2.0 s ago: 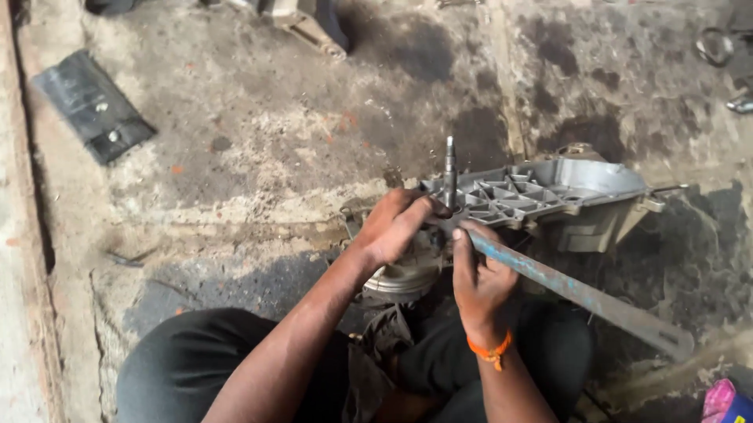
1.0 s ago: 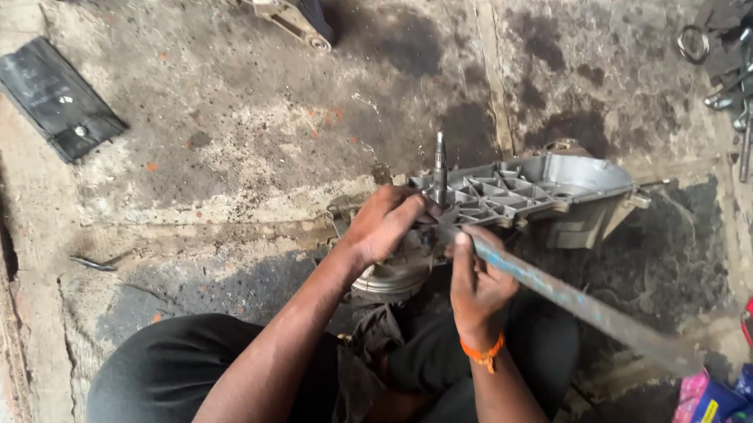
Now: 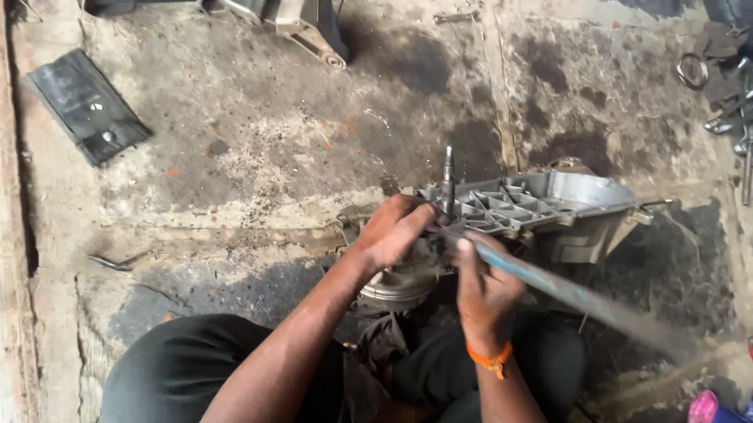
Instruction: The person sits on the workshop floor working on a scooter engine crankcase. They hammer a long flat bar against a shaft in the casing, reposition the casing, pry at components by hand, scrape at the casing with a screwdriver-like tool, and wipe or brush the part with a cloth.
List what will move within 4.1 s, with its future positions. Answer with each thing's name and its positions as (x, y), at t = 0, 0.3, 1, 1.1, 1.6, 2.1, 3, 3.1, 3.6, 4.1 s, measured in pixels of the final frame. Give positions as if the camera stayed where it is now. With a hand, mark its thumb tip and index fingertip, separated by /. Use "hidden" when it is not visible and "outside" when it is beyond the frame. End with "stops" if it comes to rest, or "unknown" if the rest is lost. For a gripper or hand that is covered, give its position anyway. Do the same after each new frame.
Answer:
long flat blue-grey metal bar: (567, 293) (560, 303) (568, 308) (557, 294) (553, 305) (564, 299) (533, 300) (534, 312) (537, 297) (538, 289)
silver scooter crankcase with shaft: (494, 226) (491, 224) (491, 225) (487, 221) (492, 224) (488, 227) (478, 226) (478, 224) stops
left hand: (428, 207)/(435, 217) (431, 209)/(439, 219) (425, 201)/(436, 214) (424, 203)/(433, 215) (419, 198)/(432, 214) (417, 198)/(429, 214) (408, 202)/(422, 219) (409, 201)/(422, 217) (405, 195)/(422, 216) (404, 187)/(422, 213)
right hand: (466, 243)/(467, 234) (462, 246)/(466, 236) (465, 246)/(468, 234) (456, 241)/(460, 231) (453, 241)/(458, 229) (458, 240)/(462, 229) (445, 243)/(451, 232) (450, 245)/(455, 234) (452, 240)/(457, 229) (447, 239)/(452, 228)

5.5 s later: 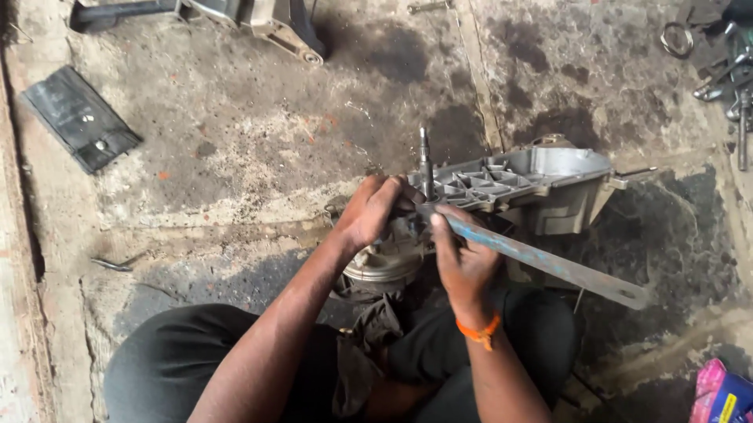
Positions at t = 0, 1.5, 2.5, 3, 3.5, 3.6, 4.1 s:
long flat blue-grey metal bar: (535, 257) (522, 252) (534, 264) (523, 269) (519, 257) (536, 249) (534, 244)
right hand: (441, 220)/(444, 209) (426, 222)/(426, 210) (438, 224)/(439, 212) (437, 222)/(441, 211) (431, 218)/(434, 207) (448, 219)/(450, 205) (441, 219)/(442, 209)

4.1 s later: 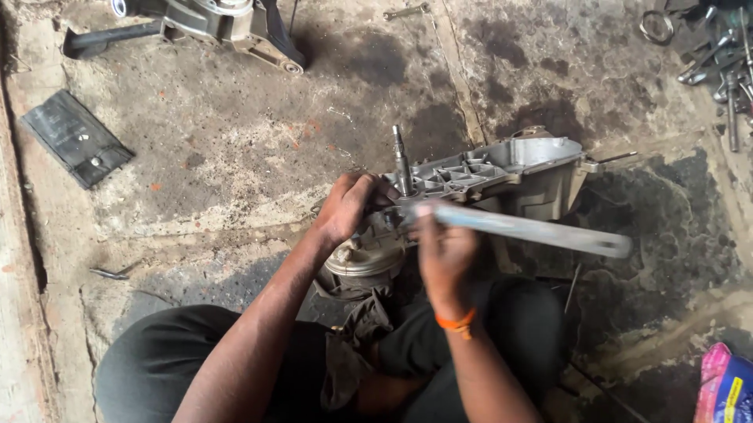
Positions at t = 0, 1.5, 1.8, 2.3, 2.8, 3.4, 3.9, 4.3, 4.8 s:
long flat blue-grey metal bar: (518, 228) (525, 241) (524, 234) (543, 229) (566, 218) (555, 242) (554, 251) (577, 237) (572, 238)
left hand: (370, 177)/(392, 194) (370, 179)/(390, 196) (368, 181)/(388, 199) (356, 182)/(379, 198) (359, 182)/(381, 200) (358, 182)/(379, 199) (356, 182)/(376, 200) (350, 182)/(372, 197) (340, 178)/(361, 194)
right hand: (426, 211)/(427, 201) (435, 214)/(437, 207) (445, 212)/(445, 207) (460, 203)/(459, 198) (487, 204)/(488, 197) (505, 198)/(501, 195) (502, 204)/(501, 200) (497, 203)/(490, 204) (500, 200)/(495, 199)

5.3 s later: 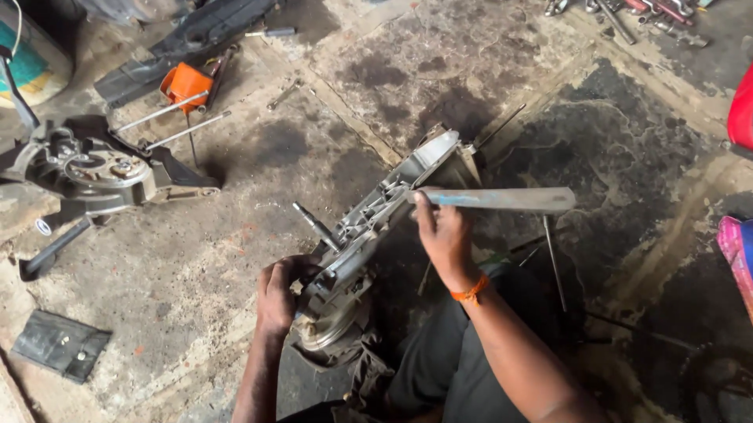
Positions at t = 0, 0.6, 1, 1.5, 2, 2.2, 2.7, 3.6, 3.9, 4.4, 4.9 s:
long flat blue-grey metal bar: (489, 199) (471, 231) (460, 234) (484, 210) (500, 190) (506, 180) (500, 182) (490, 201) (475, 209) (504, 186) (459, 241)
right hand: (409, 208)/(408, 209) (411, 209)/(412, 206) (413, 208)/(413, 212) (410, 208)/(410, 212) (412, 206)/(411, 211) (417, 205)/(413, 215) (415, 201)/(409, 202) (413, 207)/(406, 210) (414, 205)/(408, 206) (412, 210)/(407, 210) (404, 213)/(400, 224)

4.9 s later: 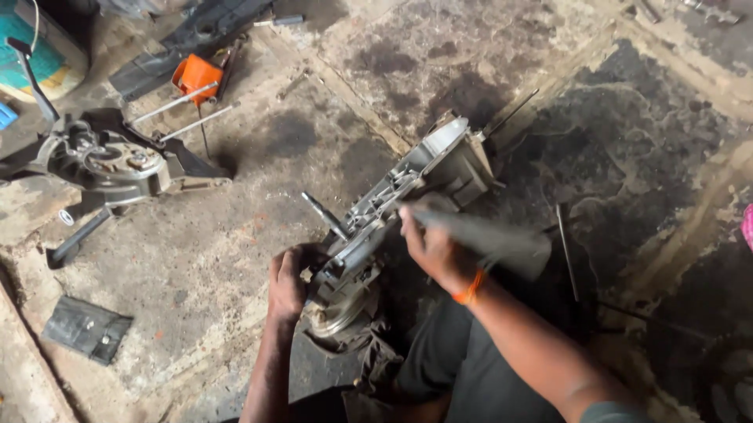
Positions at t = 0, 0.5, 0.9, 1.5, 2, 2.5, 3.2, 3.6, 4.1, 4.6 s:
long flat blue-grey metal bar: (474, 233) (495, 209) (463, 234) (505, 203) (494, 234) (494, 195) (504, 198) (552, 157) (554, 183) (535, 183)
left hand: (292, 250)/(322, 250) (336, 262)/(303, 235) (376, 273)/(337, 235) (389, 255)/(364, 219) (387, 251)/(362, 222) (389, 252)/(361, 222) (388, 247)/(367, 217) (385, 248)/(367, 217) (387, 250)/(364, 220) (382, 245)/(361, 215)
right hand: (418, 206)/(414, 216) (416, 200)/(416, 206) (414, 200)/(412, 205) (416, 208)/(416, 209) (418, 213)/(425, 228) (415, 204)/(412, 211) (407, 206)/(411, 231) (457, 171)/(458, 173) (449, 186)/(444, 187) (439, 185)/(435, 188)

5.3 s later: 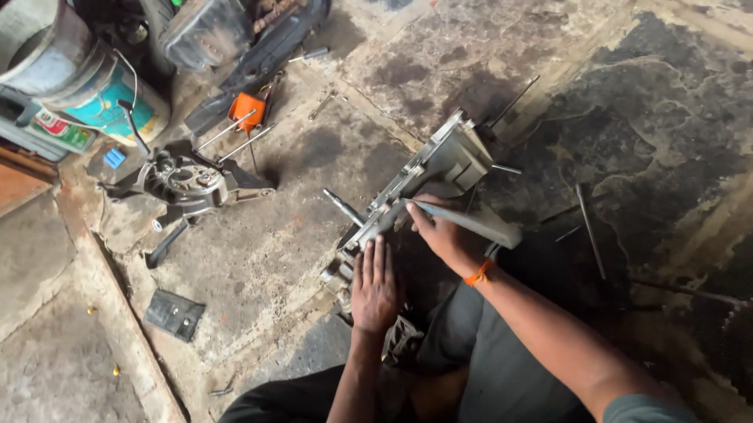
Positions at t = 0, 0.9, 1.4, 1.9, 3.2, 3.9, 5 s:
long flat blue-grey metal bar: (464, 221) (472, 207) (493, 208) (483, 218) (456, 199) hidden hidden
silver scooter crankcase with shaft: (402, 209) (405, 201) (414, 184) (414, 187) (416, 191) (407, 208) (392, 205)
left hand: (397, 269)/(383, 239) (367, 260)/(336, 237) (384, 260)/(350, 236) (383, 256)/(348, 234) (365, 259)/(329, 245) (314, 269)/(309, 275) (318, 259)/(320, 250)
right hand: (419, 195)/(419, 195) (422, 200)/(421, 197) (425, 202)/(422, 205) (415, 216)/(407, 216) (402, 226)/(401, 226) (492, 214)/(491, 214) (497, 161)/(497, 170)

